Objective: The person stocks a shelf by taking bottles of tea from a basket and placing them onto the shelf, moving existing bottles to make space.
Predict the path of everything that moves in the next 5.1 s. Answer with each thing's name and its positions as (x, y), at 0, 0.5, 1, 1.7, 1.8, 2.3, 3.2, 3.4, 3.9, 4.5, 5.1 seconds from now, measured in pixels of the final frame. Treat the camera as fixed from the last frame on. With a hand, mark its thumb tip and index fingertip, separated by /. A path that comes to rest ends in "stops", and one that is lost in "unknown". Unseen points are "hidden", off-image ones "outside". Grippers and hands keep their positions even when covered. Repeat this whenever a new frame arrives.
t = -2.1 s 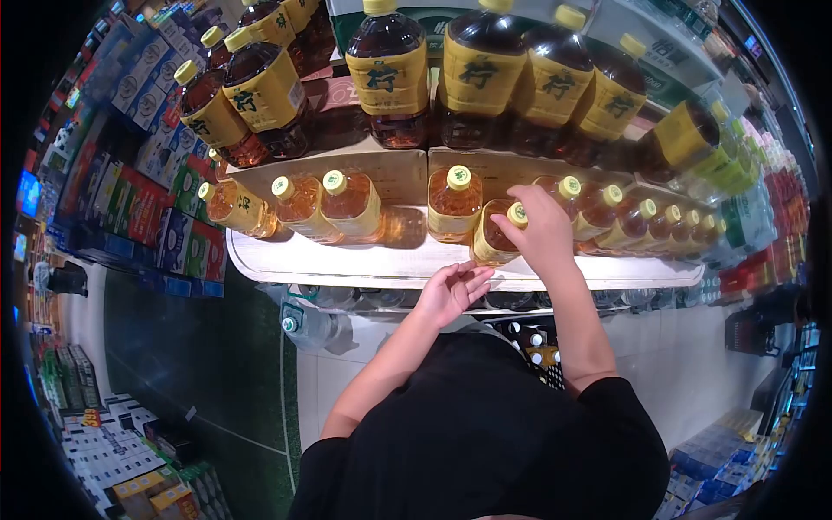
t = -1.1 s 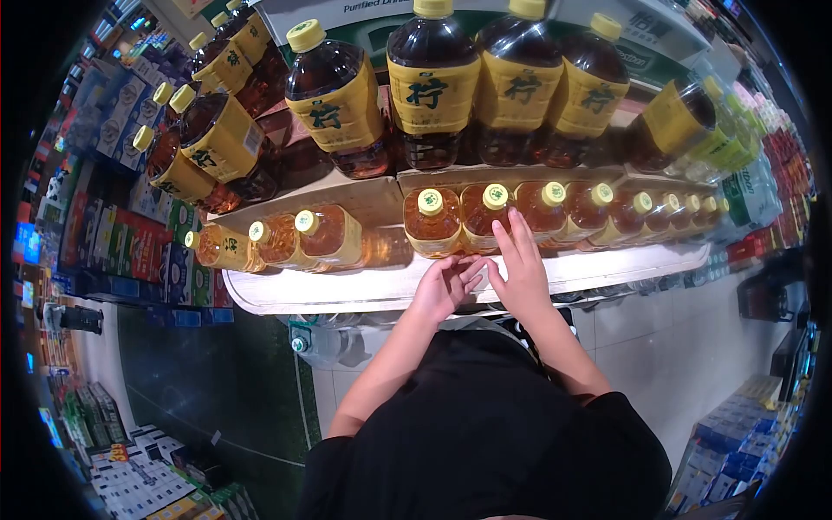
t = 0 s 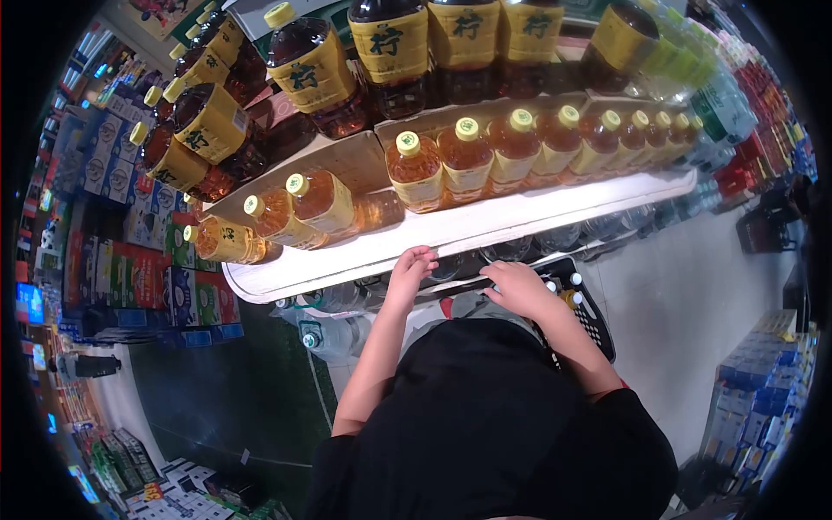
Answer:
small amber tea bottle with yellow label: hidden (571, 352) (571, 352) (575, 338) (576, 339) (603, 351) (486, 377) (437, 356) (366, 302) (370, 228) (364, 196)
left hand: (424, 258)/(426, 248) (381, 403)/(379, 406) (417, 384)/(417, 383) (484, 375)/(478, 372) (485, 376)/(478, 373) (495, 365)/(492, 362) (434, 345)/(472, 352) (382, 341)/(420, 335) (355, 311)/(386, 306) (353, 268)/(383, 260) (343, 239)/(371, 230)
right hand: (488, 291)/(487, 275) (516, 407)/(524, 399) (551, 393)/(551, 393) (570, 345)/(579, 341) (570, 345)/(578, 342) (602, 360)/(612, 358) (523, 411)/(530, 393) (457, 382)/(463, 367) (350, 311)/(349, 294) (348, 226)/(345, 207) (359, 193)/(337, 169)

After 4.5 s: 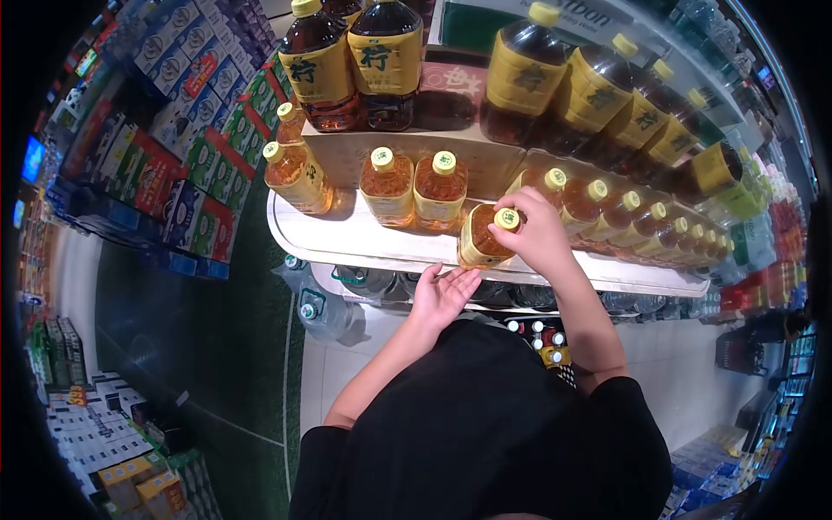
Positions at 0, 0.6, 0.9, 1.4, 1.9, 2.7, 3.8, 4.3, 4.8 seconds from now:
small amber tea bottle with yellow label: (487, 235) (486, 202) stops
large dark tea bottle with yellow label: (532, 399) (532, 399) (532, 399) (532, 399) (532, 399) (532, 399) (547, 398) (577, 404) (551, 389)
left hand: (440, 263)/(467, 266) (442, 232)/(468, 234) (442, 220)/(469, 224) (465, 274)/(479, 279) (404, 339)/(403, 343) (469, 375)/(465, 374) (484, 396)/(477, 394) (530, 372)/(524, 383) (527, 380)/(535, 371)
right hand: (496, 228)/(501, 210) (513, 203)/(506, 172) (514, 209)/(507, 171) (513, 285)/(509, 264) (492, 415)/(497, 410) (546, 409)/(544, 408) (553, 403)/(554, 408) (599, 424)/(603, 421) (612, 379)/(609, 383)

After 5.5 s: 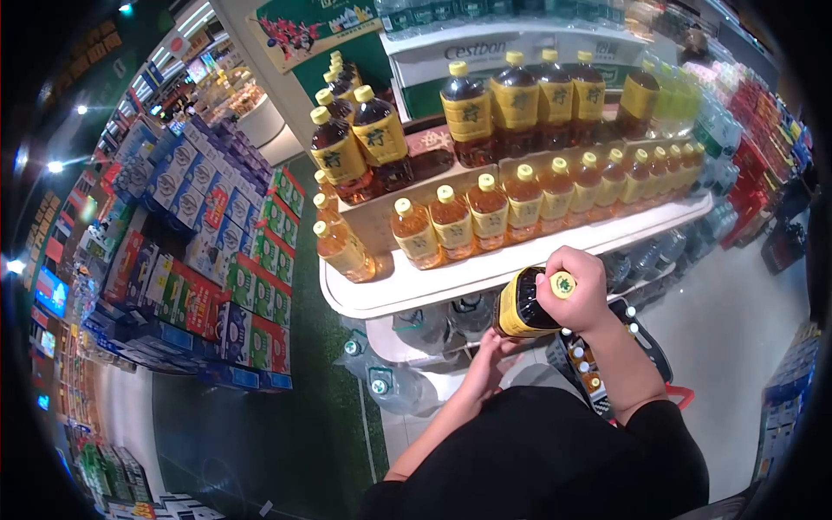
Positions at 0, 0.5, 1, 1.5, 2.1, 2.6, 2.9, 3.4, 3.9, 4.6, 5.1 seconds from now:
large dark tea bottle with yellow label: (530, 303) (499, 179) (431, 100) (422, 116) (423, 128) (419, 131) stops
left hand: (498, 335)/(508, 326) (442, 295)/(482, 261) (402, 187)/(436, 162) (401, 171)/(437, 165) (397, 162)/(428, 155) (393, 178)/(423, 172) (398, 176)/(428, 171) (402, 176)/(433, 172) (399, 163)/(434, 165) (440, 152)/(451, 151) (458, 145)/(460, 147)
right hand: (540, 276)/(556, 278) (472, 79)/(493, 84) (403, 37)/(418, 34) (397, 69)/(406, 63) (402, 85)/(412, 78) (397, 97)/(404, 91) (396, 98)/(403, 92) (397, 98)/(402, 91) (395, 99)/(403, 93) (456, 73)/(446, 66) (460, 90)/(453, 75)

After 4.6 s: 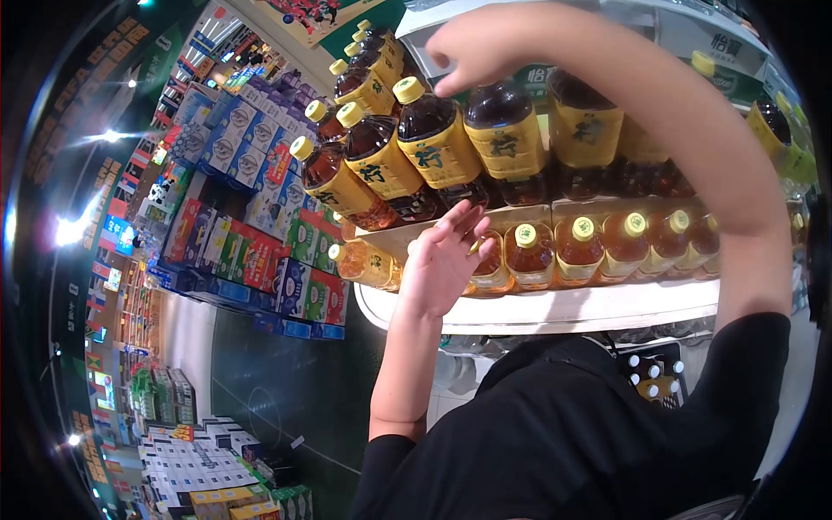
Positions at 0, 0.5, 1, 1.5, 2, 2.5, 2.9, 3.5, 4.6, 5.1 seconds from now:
large dark tea bottle with yellow label: hidden hidden hidden hidden hidden hidden hidden (664, 429) (667, 407) (665, 417)
left hand: (441, 221)/(470, 203) (478, 200)/(493, 185) (481, 204)/(493, 185) (484, 203)/(494, 182) (484, 207)/(494, 185) (470, 308)/(520, 287) (511, 378)/(504, 361) (534, 436)/(542, 414) (525, 466)/(524, 463) (528, 464)/(524, 458)
right hand: (468, 89)/(460, 69) (483, 112)/(477, 80) (534, 77)/(542, 39) (571, 65)/(555, 59) (567, 58)/(549, 37) (782, 171)/(775, 167) (645, 406)/(648, 408) (569, 510)/(579, 509) (651, 409)/(661, 409) (648, 421)/(658, 420)

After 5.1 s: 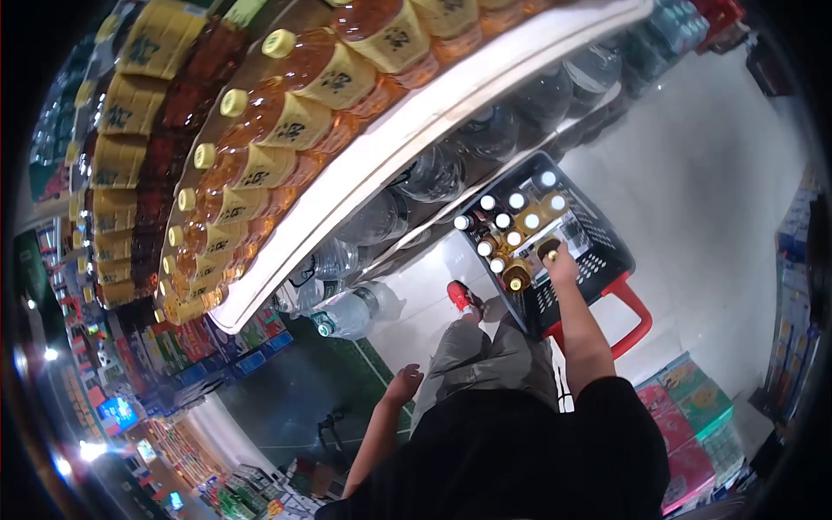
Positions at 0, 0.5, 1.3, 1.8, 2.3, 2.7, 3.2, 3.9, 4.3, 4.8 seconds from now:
large dark tea bottle with yellow label: (550, 251) (456, 351) (288, 427) (272, 452) (260, 471) (173, 337) (111, 32) outside outside outside
left hand: (420, 374)/(417, 368) (415, 338)/(425, 329) (271, 418)/(318, 434) (302, 470)/(232, 455) (258, 446)/(284, 439) (211, 364)/(226, 350) (159, 142)/(167, 133) (185, 66)/(252, 27) (200, 61)/(263, 24) (188, 60)/(241, 23)
right hand: (547, 258)/(561, 250) (474, 347)/(494, 337) (208, 476)/(198, 453) (196, 489)/(209, 491) outside unknown

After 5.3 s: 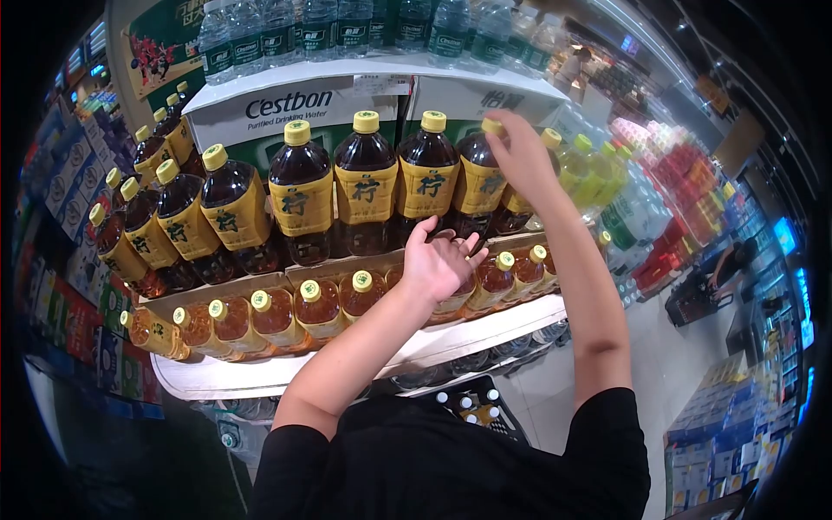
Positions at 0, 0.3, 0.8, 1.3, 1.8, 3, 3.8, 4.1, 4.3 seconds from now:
left hand: (434, 217)/(462, 228) (433, 223)/(457, 229) (421, 249)/(442, 246) (444, 172)/(451, 130) (422, 178)/(441, 128) (363, 435)/(359, 426) (298, 467)/(295, 465) (312, 477)/(311, 473) (412, 493)/(411, 491)
right hand: (492, 135)/(491, 114) (495, 150)/(499, 124) (507, 168)/(519, 130) (470, 134)/(484, 92) (471, 145)/(480, 113) (478, 510)/(482, 507) outside (447, 477)/(452, 474) (441, 455)/(454, 458)

